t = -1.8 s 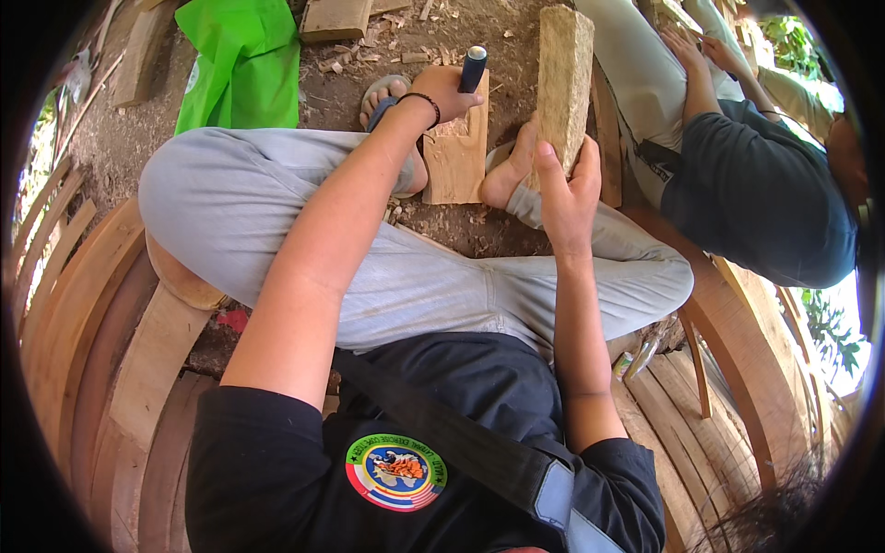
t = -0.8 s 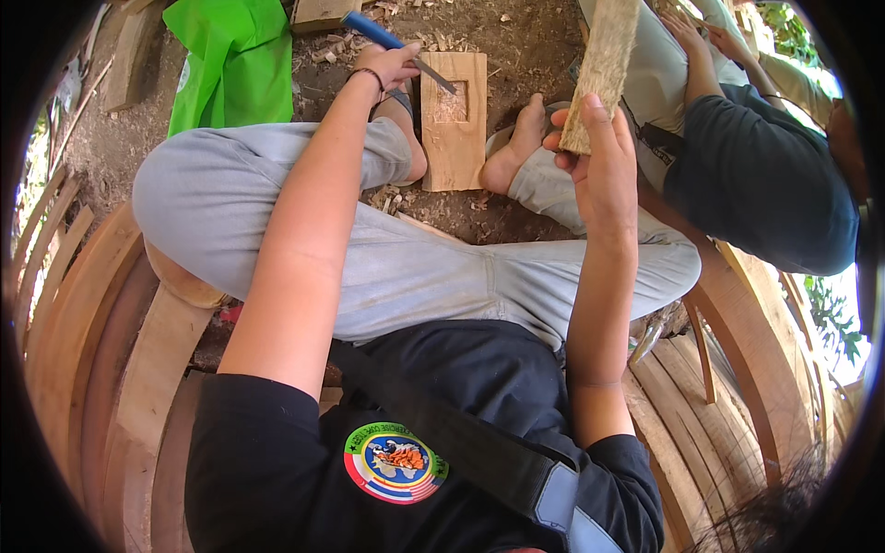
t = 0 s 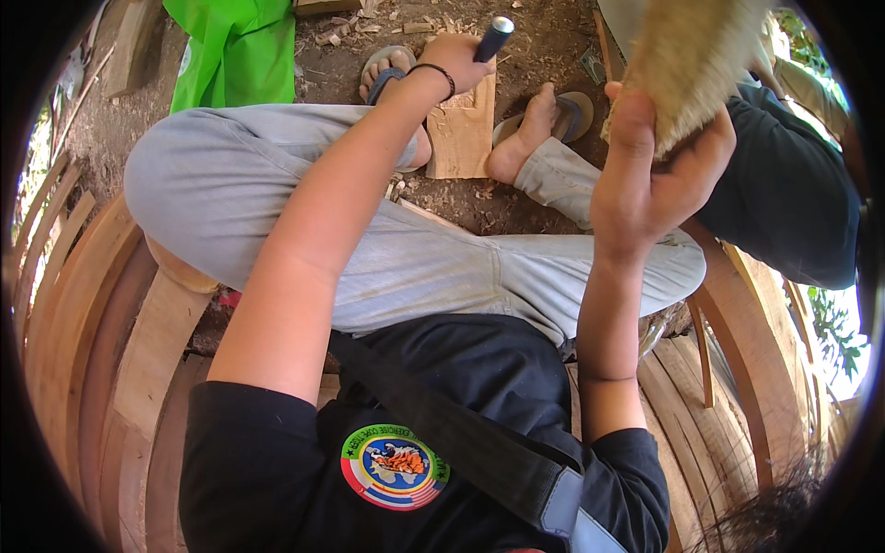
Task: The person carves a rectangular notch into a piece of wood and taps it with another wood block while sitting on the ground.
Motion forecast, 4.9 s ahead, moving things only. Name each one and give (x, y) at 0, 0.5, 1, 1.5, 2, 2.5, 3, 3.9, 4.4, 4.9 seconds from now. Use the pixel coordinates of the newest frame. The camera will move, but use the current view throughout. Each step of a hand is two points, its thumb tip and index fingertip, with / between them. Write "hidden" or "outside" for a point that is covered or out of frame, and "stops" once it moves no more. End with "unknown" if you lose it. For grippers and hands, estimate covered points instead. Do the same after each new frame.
blue-handled chisel: (487, 47) (487, 65) (418, 38) (422, 41) (430, 43) (469, 43) (488, 56) (478, 21) (496, 53) (496, 59)
long rough wooden block mallet: (684, 66) (518, 58) (476, 129) (468, 126) (471, 116) (488, 122) (657, 56) (553, 91) (652, 16) (547, 57)
left hand: (496, 69)/(482, 61) (496, 68)/(485, 58) (437, 46)/(431, 50) (434, 45)/(427, 52) (446, 47)/(432, 52) (479, 62)/(460, 53) (486, 78)/(478, 66) (494, 34)/(469, 41) (500, 72)/(486, 65) (504, 75)/(482, 66)
right hand: (590, 87)/(641, 73) (525, 112)/(561, 97) (487, 173)/(512, 149) (470, 167)/(500, 148) (467, 144)/(495, 141) (489, 156)/(512, 146) (559, 107)/(596, 87) (540, 135)/(546, 120) (604, 91)/(637, 61) (551, 117)/(581, 106)

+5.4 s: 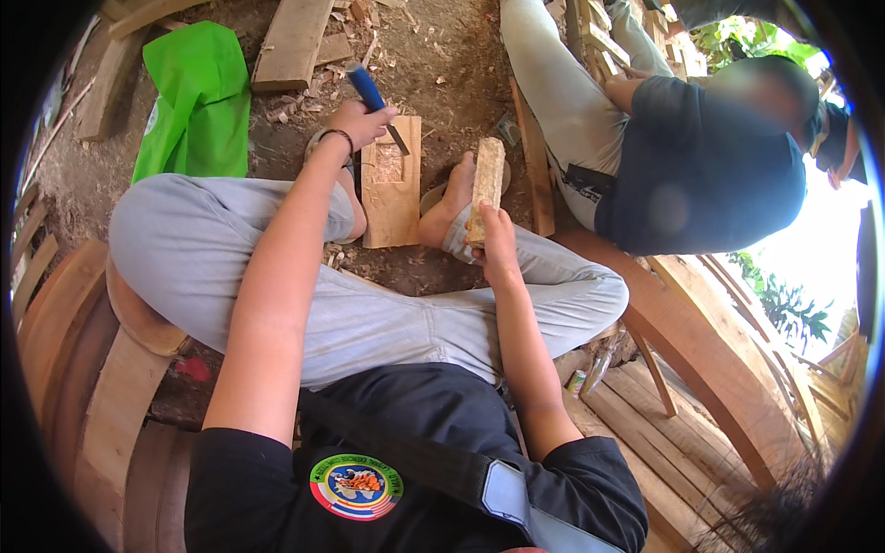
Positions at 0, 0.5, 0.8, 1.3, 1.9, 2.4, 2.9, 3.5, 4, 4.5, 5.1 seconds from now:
blue-handled chisel: (378, 108) (398, 124) (397, 132) (401, 135) (334, 133) (381, 119) (381, 142) (380, 136) (404, 135) (373, 117) (368, 95)
long rough wooden block mallet: (485, 191) (452, 183) (432, 159) (437, 130) (485, 182) (462, 172) (440, 115) (431, 190) (555, 138) (459, 132) (485, 203)
left hand: (393, 111)/(382, 122) (407, 144)/(392, 138) (405, 149)/(395, 139) (406, 148)/(393, 141) (357, 124)/(350, 131) (396, 134)/(384, 131) (399, 149)/(387, 137) (392, 143)/(374, 135) (414, 148)/(399, 145) (388, 123)/(368, 128) (375, 110)/(361, 101)
right hand: (485, 202)/(476, 210) (447, 213)/(457, 208) (429, 200)/(448, 184) (451, 172)/(482, 158) (482, 209)/(473, 208) (458, 206)/(456, 203) (438, 168)/(463, 151) (422, 206)/(435, 203) (512, 154)/(529, 134) (460, 195)/(483, 159) (490, 245)/(505, 222)

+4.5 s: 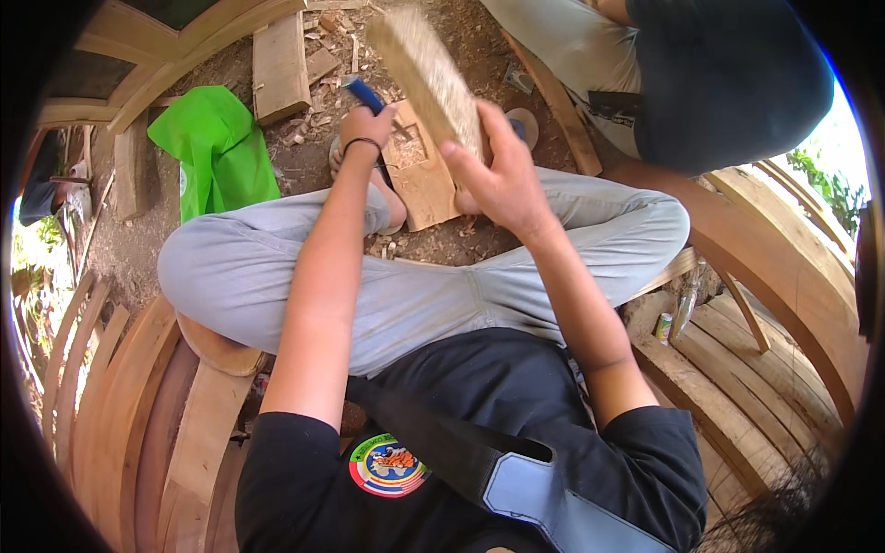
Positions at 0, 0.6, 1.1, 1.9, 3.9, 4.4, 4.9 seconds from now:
blue-handled chisel: (376, 105) (361, 88) (319, 90) (327, 87) (412, 110) stops
long rough wooden block mallet: (429, 87) (497, 149) (781, 187) hidden hidden (439, 53) hidden
left hand: (391, 105)/(377, 117) (372, 98)/(358, 95) (321, 71)/(322, 79) (340, 77)/(340, 82) (413, 83)/(405, 95) (417, 94)/(411, 105) (419, 93)/(409, 104)
right hand: (449, 146)/(467, 105) (514, 190)/(527, 163) (775, 251)/(776, 206) unknown

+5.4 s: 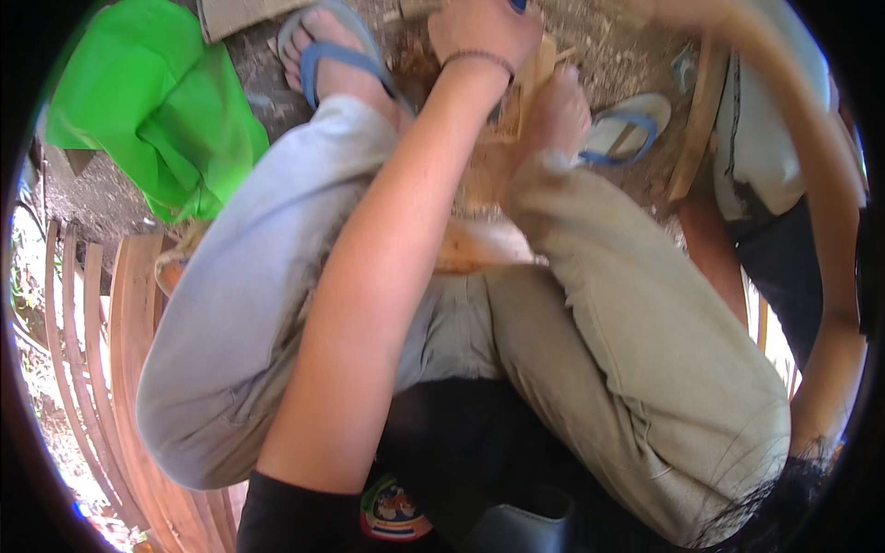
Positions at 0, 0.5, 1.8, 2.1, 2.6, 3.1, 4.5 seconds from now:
blue-handled chisel: (513, 21) hidden (455, 201) (415, 207) (431, 187) (468, 156) (471, 131)
long rough wooden block mallet: hidden hidden outside (681, 18) hidden hidden hidden
left hand: (534, 16)/(511, 16) (546, 17)/(520, 15) (496, 161)/(475, 166) (458, 185)/(434, 181) (478, 185)/(459, 168) (500, 165)/(478, 152) (495, 159)/(488, 133)

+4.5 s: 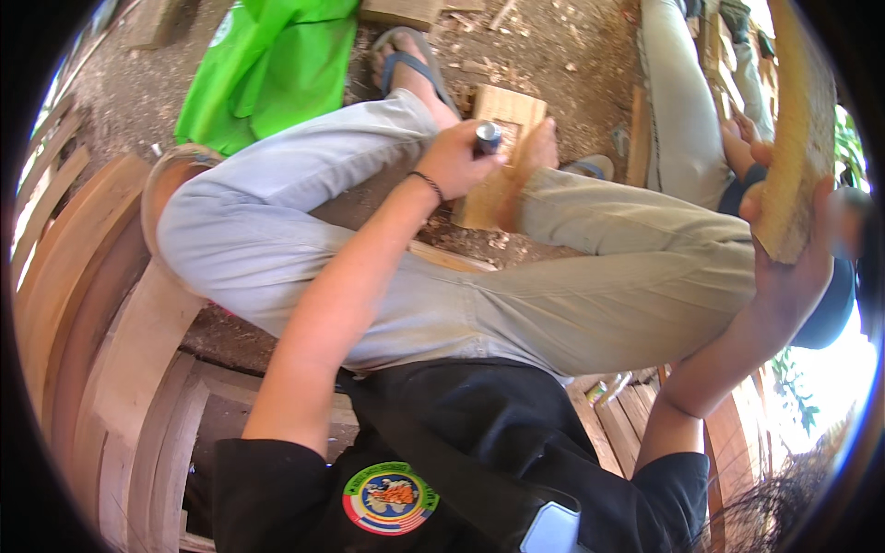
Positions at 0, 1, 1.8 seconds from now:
blue-handled chisel: (487, 141) (496, 158) (527, 161)
long rough wooden block mallet: (796, 135) (790, 195) (582, 187)
left hand: (500, 161)/(496, 145) (508, 172)/(504, 153) (534, 172)/(536, 153)
right hand: (826, 172)/(769, 136) (824, 187)/(775, 145) (597, 236)/(640, 191)

